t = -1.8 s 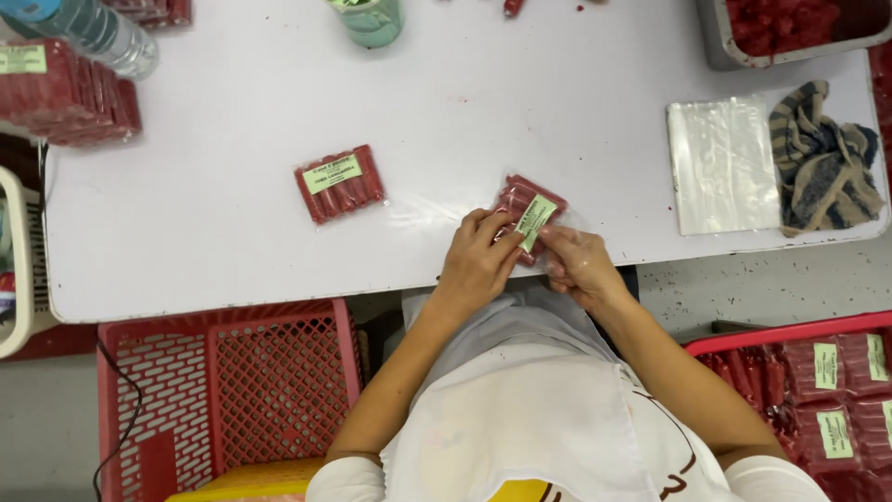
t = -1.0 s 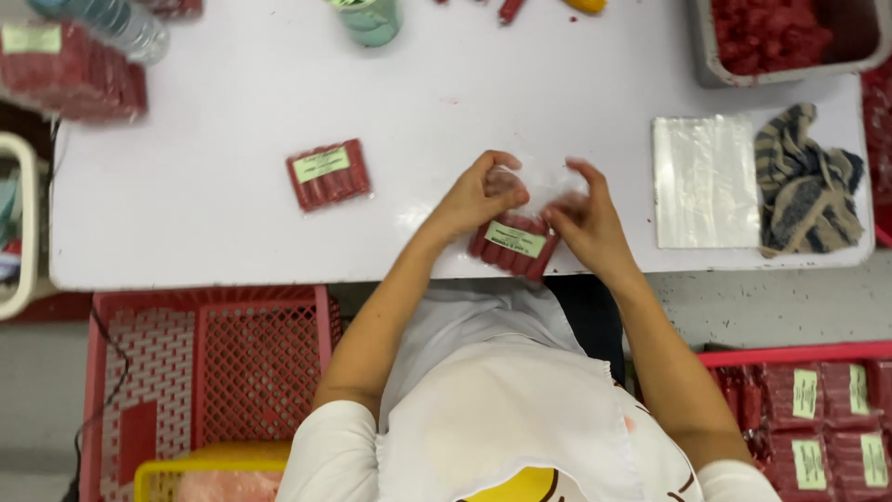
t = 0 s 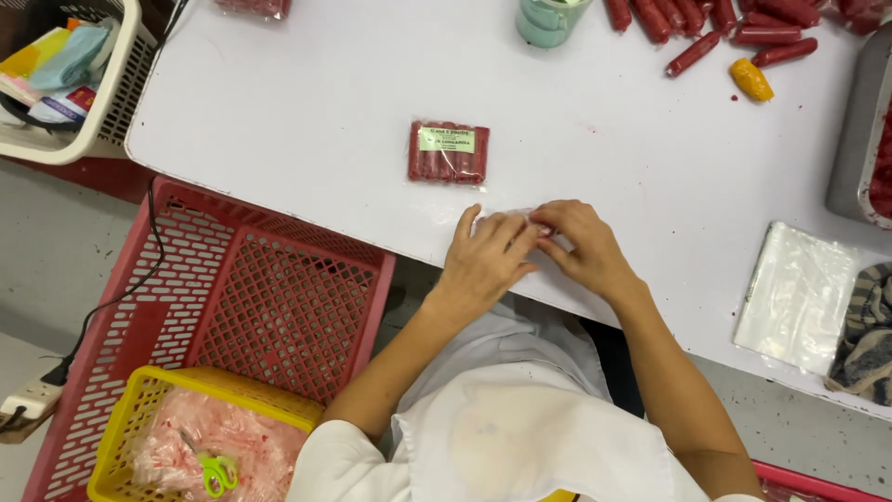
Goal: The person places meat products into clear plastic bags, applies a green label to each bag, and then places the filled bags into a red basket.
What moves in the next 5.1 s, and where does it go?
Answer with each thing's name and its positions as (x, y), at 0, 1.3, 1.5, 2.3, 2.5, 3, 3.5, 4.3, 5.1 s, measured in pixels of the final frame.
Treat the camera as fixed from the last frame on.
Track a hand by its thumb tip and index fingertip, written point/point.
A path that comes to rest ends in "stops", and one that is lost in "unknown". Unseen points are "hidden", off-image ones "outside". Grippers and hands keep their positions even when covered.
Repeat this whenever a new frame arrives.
labelled sausage pack: (535, 227) (442, 144) stops
clear plastic bag: hidden hidden hidden (814, 315) (811, 319) (724, 242) (694, 263) (697, 255) (656, 215)
bunch of red sausages: hidden hidden hidden hidden hidden hidden hidden (736, 492) outside
left hand: (538, 258)/(537, 227) (744, 383)/(749, 376) (739, 357)/(799, 363) (754, 367)/(750, 364) (745, 364)/(744, 355) (716, 291)/(714, 291) (690, 281)/(703, 283) (689, 281)/(698, 282) (643, 217)/(645, 212)
right hand: (534, 240)/(532, 218) (779, 395)/(776, 385) (768, 413)/(774, 403) (736, 392)/(744, 384) (703, 354)/(717, 344) (654, 375)/(650, 360) outside outside outside

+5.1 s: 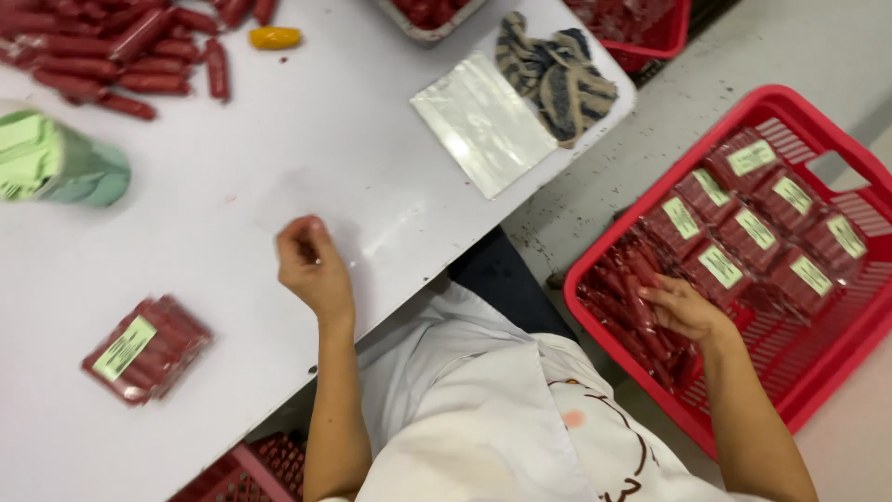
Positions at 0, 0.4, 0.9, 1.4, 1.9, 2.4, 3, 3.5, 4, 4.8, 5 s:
clear plastic bag: (318, 212) (299, 202) (293, 215) (308, 238) (271, 238) (295, 248) (354, 252) (358, 254) (361, 255) (381, 250) (373, 253)
bunch of red sausages: (645, 286) (385, 231) (379, 229) (402, 223) (361, 232) (328, 238) (353, 250) (344, 259) (348, 256) stops
left hand: (312, 225)/(307, 221) (310, 191)/(304, 188) (316, 211)/(324, 207) (369, 226)/(367, 220) (306, 226)/(313, 225) (363, 249)/(364, 244) (348, 252)/(345, 248) (323, 266)/(319, 255) (331, 266)/(318, 250) (327, 256)/(313, 248) (315, 255)/(311, 249)
right hand: (643, 294)/(635, 277) (390, 255)/(370, 201) (363, 223)/(369, 207) (414, 222)/(423, 201) (374, 251)/(367, 230) (355, 252)/(343, 229) (375, 268)/(362, 252) (365, 272)/(344, 256) (364, 277)/(346, 265) (466, 255)/(452, 248) (647, 246)/(642, 237)

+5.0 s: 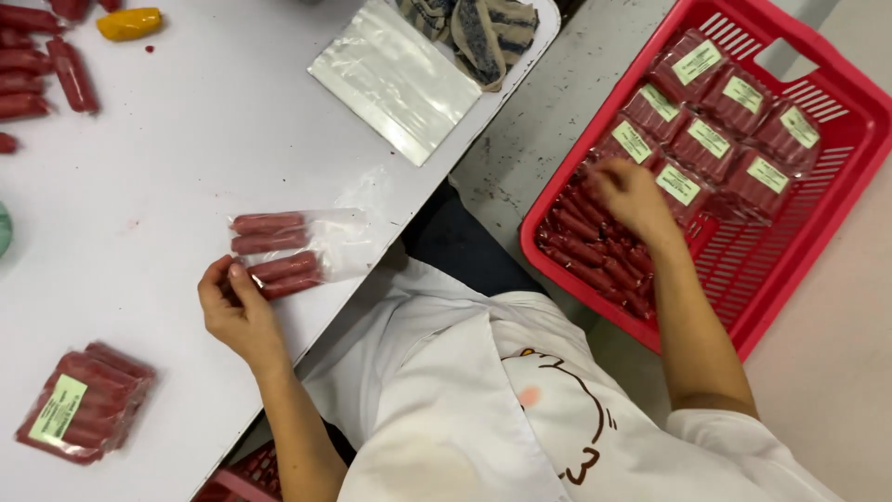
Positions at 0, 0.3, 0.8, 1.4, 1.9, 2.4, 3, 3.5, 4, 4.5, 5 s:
clear plastic bag: (300, 251) (305, 249) (303, 245) (280, 241) (245, 250) (243, 266) (249, 250) (226, 247) (232, 252) stops
bunch of red sausages: (276, 254) (283, 252) (296, 242) (285, 234) (249, 240) (243, 253) (245, 241) (222, 235) (230, 237) stops
single red sausage: hidden hidden (361, 245) (266, 252) hidden hidden hidden hidden hidden hidden hidden
left hand: (232, 268)/(228, 262) (243, 274)/(231, 265) (234, 273)/(225, 259) (248, 255)/(228, 236) (277, 255)/(267, 244) (292, 322)/(292, 321) (292, 254)/(246, 246) (224, 251)/(225, 251) (261, 351)/(239, 334) (256, 358)/(232, 356) (258, 279)/(215, 268)
right hand: (589, 183)/(583, 173) (577, 233)/(587, 217) (369, 256)/(368, 236) (285, 259)/(285, 258) (266, 248)/(244, 230) (260, 288)/(239, 263) (319, 239)/(297, 229) (302, 276)/(300, 242) outside outside (280, 265)/(254, 223)

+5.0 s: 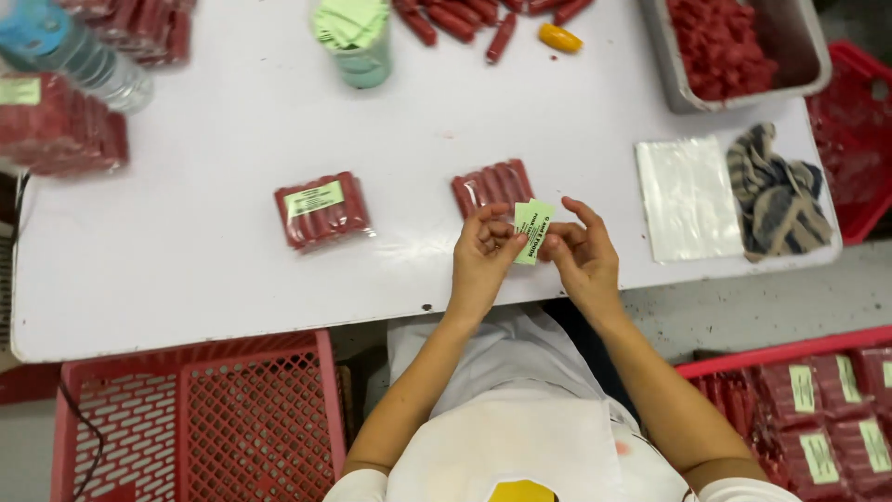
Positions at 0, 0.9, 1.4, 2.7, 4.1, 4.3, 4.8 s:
clear plastic bag: (495, 195) (499, 211) (499, 250) (521, 274) (471, 228) (458, 230) (327, 208)
bunch of red sausages: (492, 188) (492, 188) (493, 244) (509, 281) (473, 230) (460, 231) (329, 211)
green paper label: (534, 233) (549, 290) (516, 266) (515, 276) hidden hidden (314, 196)
green paper label: (523, 223) (619, 192) stops
left hand: (525, 236)/(503, 206) (507, 255)/(506, 258) (536, 292)/(553, 286) (554, 217)/(547, 213) (447, 248)/(445, 227) (425, 251)/(413, 224) (281, 208)/(270, 191)
right hand: (552, 240)/(565, 202) (564, 290)/(559, 291) (520, 275)/(520, 281) (573, 291)/(566, 283) (476, 244)/(463, 214) (473, 239)/(460, 208) (353, 219)/(343, 191)

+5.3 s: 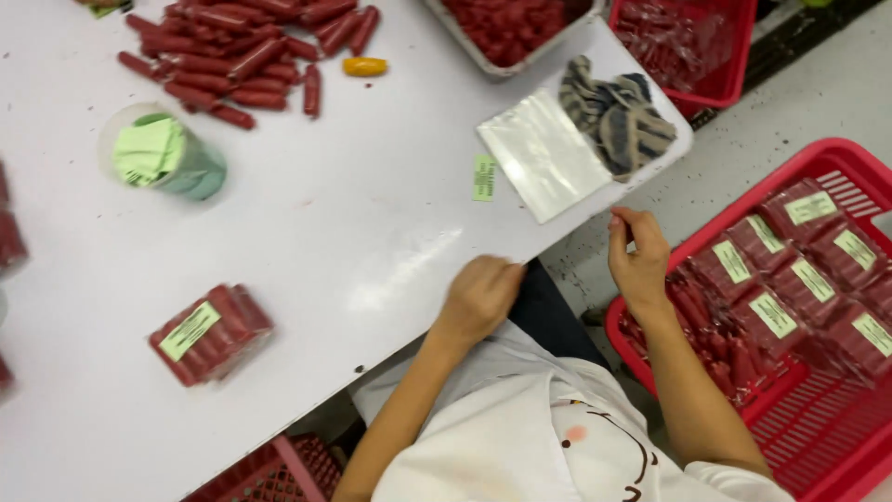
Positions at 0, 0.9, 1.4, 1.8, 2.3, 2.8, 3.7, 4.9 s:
clear plastic bag: hidden (486, 197) (287, 315) (377, 228) (429, 224) (430, 211) (436, 212) (381, 227)
bunch of red sausages: hidden hidden hidden hidden hidden (681, 299) (678, 302) (416, 227)
left hand: (519, 271)/(522, 269) (488, 231)/(477, 223) (316, 329)/(317, 323) (414, 245)/(415, 238) (456, 222)/(459, 221) (456, 224)/(458, 224) (456, 221)/(457, 220) (454, 247)/(457, 240)
right hand: (618, 218)/(612, 210) (489, 232)/(492, 231) (442, 228)/(444, 214) (533, 244)/(528, 241) (675, 324)/(696, 307) (673, 308)/(700, 291) (670, 310)/(689, 290) (442, 235)/(441, 220)

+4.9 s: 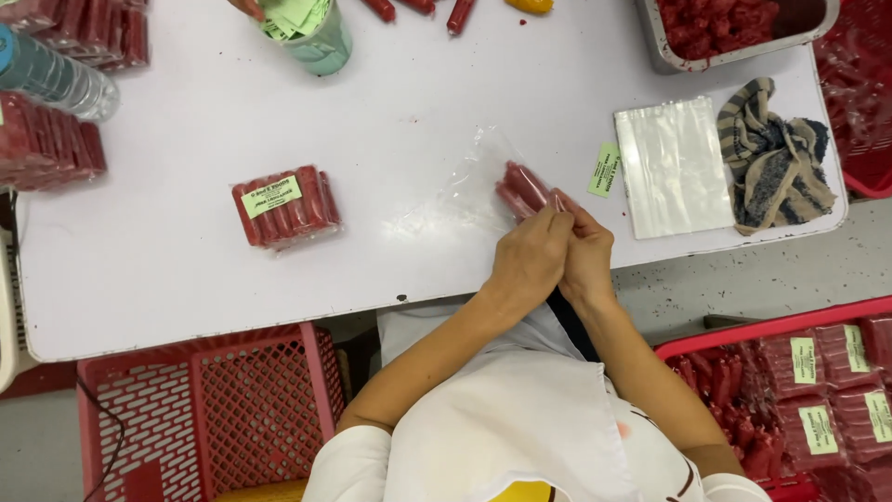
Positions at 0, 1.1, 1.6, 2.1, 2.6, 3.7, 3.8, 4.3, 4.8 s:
clear plastic bag: (495, 179) (504, 227) (519, 228) (523, 231) (524, 232) (480, 216) (471, 210) (467, 219) (473, 218)
bunch of red sausages: (527, 192) (494, 224) (504, 221) (504, 225) (503, 226) (479, 213) (469, 208) stops
left hand: (562, 229)/(566, 223) (474, 217)/(466, 212) (485, 220)/(471, 214) (478, 213)/(470, 205) (477, 222)/(463, 205) (512, 247)/(520, 224) (504, 247)/(512, 231) (479, 275)/(477, 259) (507, 237)/(499, 222)
right hand: (550, 212)/(555, 196) (520, 240)/(506, 225) (637, 286)/(626, 275) (712, 385)/(735, 386) (600, 282)/(610, 258) (521, 233)/(519, 199) (509, 225)/(505, 204) (492, 257)/(487, 216) (534, 250)/(525, 235)

